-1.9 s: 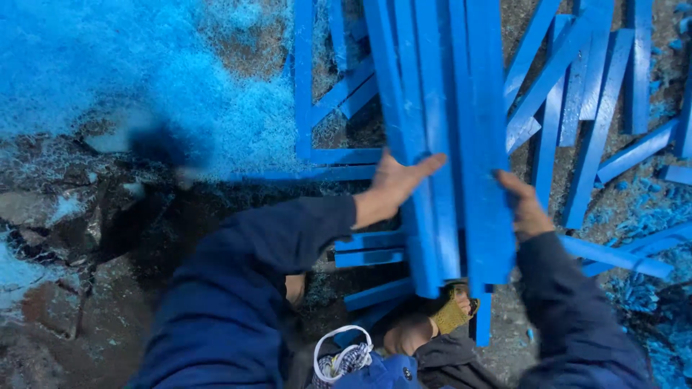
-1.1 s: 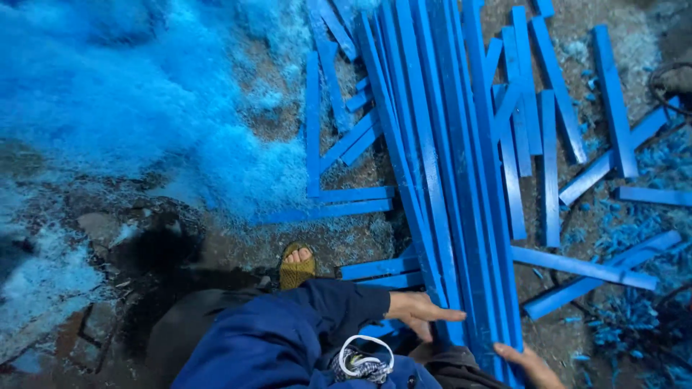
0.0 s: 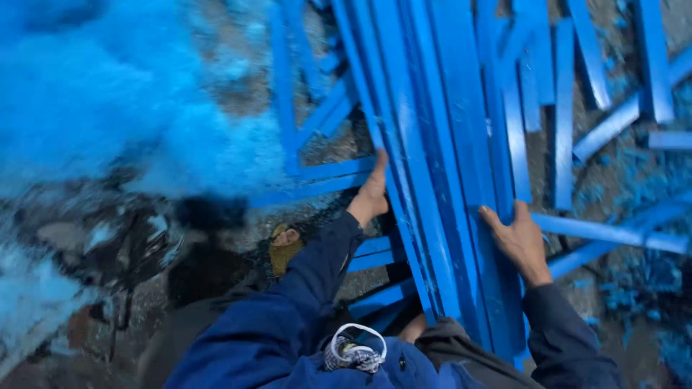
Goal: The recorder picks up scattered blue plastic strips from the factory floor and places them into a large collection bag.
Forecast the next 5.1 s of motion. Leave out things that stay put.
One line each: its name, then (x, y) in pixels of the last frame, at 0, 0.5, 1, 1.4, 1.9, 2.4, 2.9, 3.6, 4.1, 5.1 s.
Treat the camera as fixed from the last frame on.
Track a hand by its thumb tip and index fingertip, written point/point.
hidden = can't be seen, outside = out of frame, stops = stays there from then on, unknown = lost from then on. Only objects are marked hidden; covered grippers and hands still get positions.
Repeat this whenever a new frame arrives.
bundle of long blue plastic strips: (443, 162) (421, 155) (424, 152) (426, 151) (418, 147) (417, 139) (465, 215) outside hidden hidden
left hand: (384, 154)/(413, 162) (372, 155)/(402, 159) (365, 155)/(403, 157) (366, 154)/(395, 156) (380, 163)/(395, 167) (391, 156)/(414, 156) (435, 214)/(454, 217) unknown
right hand: (483, 213)/(511, 209) (454, 254)/(490, 232) (459, 258)/(486, 234) (457, 226)/(497, 200) (428, 206)/(471, 167) (432, 202)/(467, 147) (492, 262)/(521, 203) unknown

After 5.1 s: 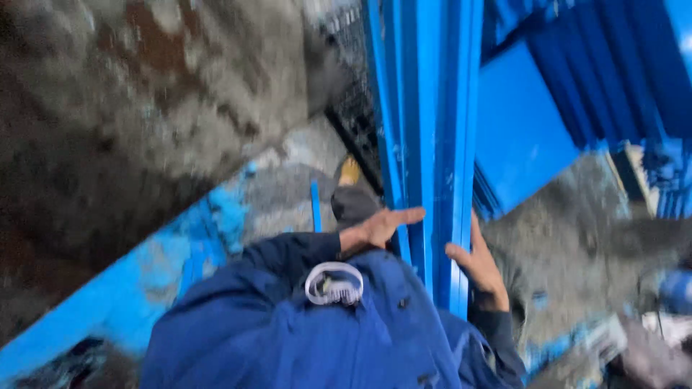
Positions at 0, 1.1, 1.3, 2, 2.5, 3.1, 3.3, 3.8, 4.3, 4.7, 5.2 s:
bundle of long blue plastic strips: (430, 151) outside outside outside outside outside outside hidden hidden hidden hidden
left hand: (405, 254)/(426, 207) outside outside outside outside outside outside unknown
right hand: (447, 248)/(463, 204) outside outside outside outside outside outside unknown

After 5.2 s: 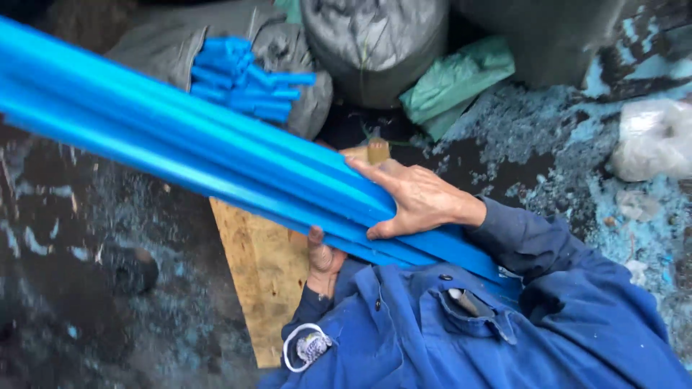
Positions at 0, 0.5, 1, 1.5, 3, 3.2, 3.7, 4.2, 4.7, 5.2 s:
bundle of long blue plastic strips: (292, 184) outside outside outside outside outside outside outside outside outside
left hand: (316, 228)/(327, 192) (218, 78)/(220, 39) outside outside outside outside outside outside outside outside
right hand: (374, 237)/(355, 153) (321, 15)/outside outside outside outside outside outside outside outside outside

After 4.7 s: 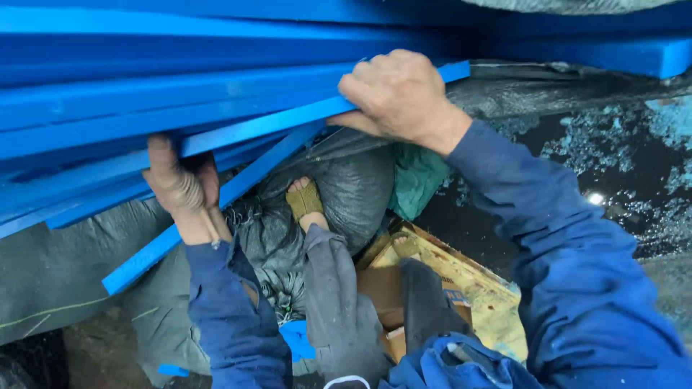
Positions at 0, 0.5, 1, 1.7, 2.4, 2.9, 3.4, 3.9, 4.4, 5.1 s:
bundle of long blue plastic strips: (205, 86) (189, 128) (182, 157) (186, 156) (292, 122) (252, 152) (252, 152) hidden hidden hidden
left hand: (159, 153)/(144, 116) (210, 185)/(194, 162) (188, 207)/(175, 182) (120, 271)/(137, 241) (171, 281)/(178, 258) (186, 169)/(197, 179) outside unknown
right hand: (333, 126)/(359, 99) (391, 96)/(394, 57) unknown

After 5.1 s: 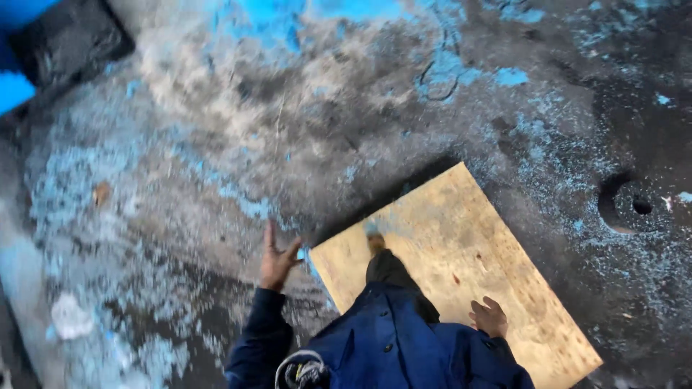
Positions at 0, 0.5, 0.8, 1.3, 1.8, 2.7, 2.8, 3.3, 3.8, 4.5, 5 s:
left hand: (299, 243)/(269, 220) (263, 194)/(258, 189) (219, 215)/(215, 223) (107, 110)/(106, 120) (59, 91)/(56, 100) outside outside outside outside outside outside
right hand: (476, 299)/(482, 292) (349, 110)/(353, 104) (286, 70)/(290, 70) (201, 41)/(208, 34) outside outside outside outside outside outside outside

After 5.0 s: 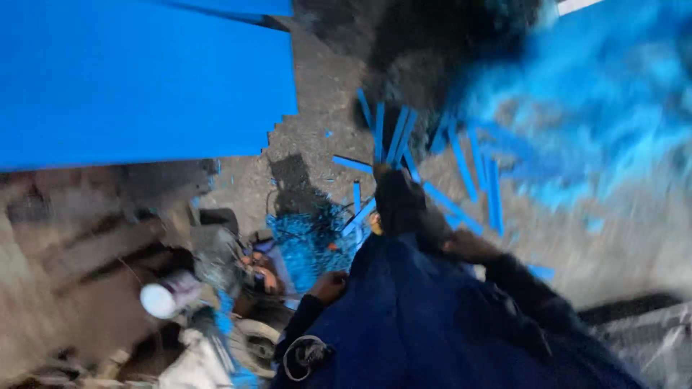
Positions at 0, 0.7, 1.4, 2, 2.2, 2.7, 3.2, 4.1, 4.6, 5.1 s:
short blue plastic strip: hidden hidden (407, 214) (391, 206) (390, 206) (385, 211) (387, 202) (389, 188) (394, 200) (408, 203)
short blue plastic strip: hidden hidden (489, 137) (489, 137) (489, 137) (506, 141) (477, 161) (474, 155) (475, 168) hidden
short blue plastic strip: hidden hidden (487, 157) (487, 157) (487, 157) (487, 157) (469, 173) (460, 164) (467, 175) hidden
short blue plastic strip: hidden hidden (474, 162) (474, 162) (474, 162) (474, 162) (463, 174) (456, 168) (459, 170) hidden
short blue plastic strip: hidden hidden (400, 153) (400, 153) (400, 153) (400, 153) (400, 153) (405, 165) (428, 165) (428, 165)
short blue plastic strip: hidden hidden (390, 152) (390, 152) (390, 152) (390, 152) (390, 152) (396, 161) (413, 162) (413, 162)
short blue plastic strip: hidden hidden (377, 148) (377, 148) (377, 148) (377, 148) (377, 148) (389, 159) (409, 160) (409, 160)
left hand: (347, 290)/(350, 288) (258, 72)/(268, 77) (392, 69)/(387, 72) (483, 129)/(491, 122) (498, 128)/(499, 124) (496, 135)/(496, 132) (455, 156)/(467, 157) (446, 137)/(461, 147) (465, 181)/(466, 184) unknown
right hand: (444, 252)/(447, 250) (377, 128)/(375, 128) (337, 134)/(338, 130) (404, 189)/(400, 196) (404, 186)/(404, 195) (401, 198)/(401, 203) unknown

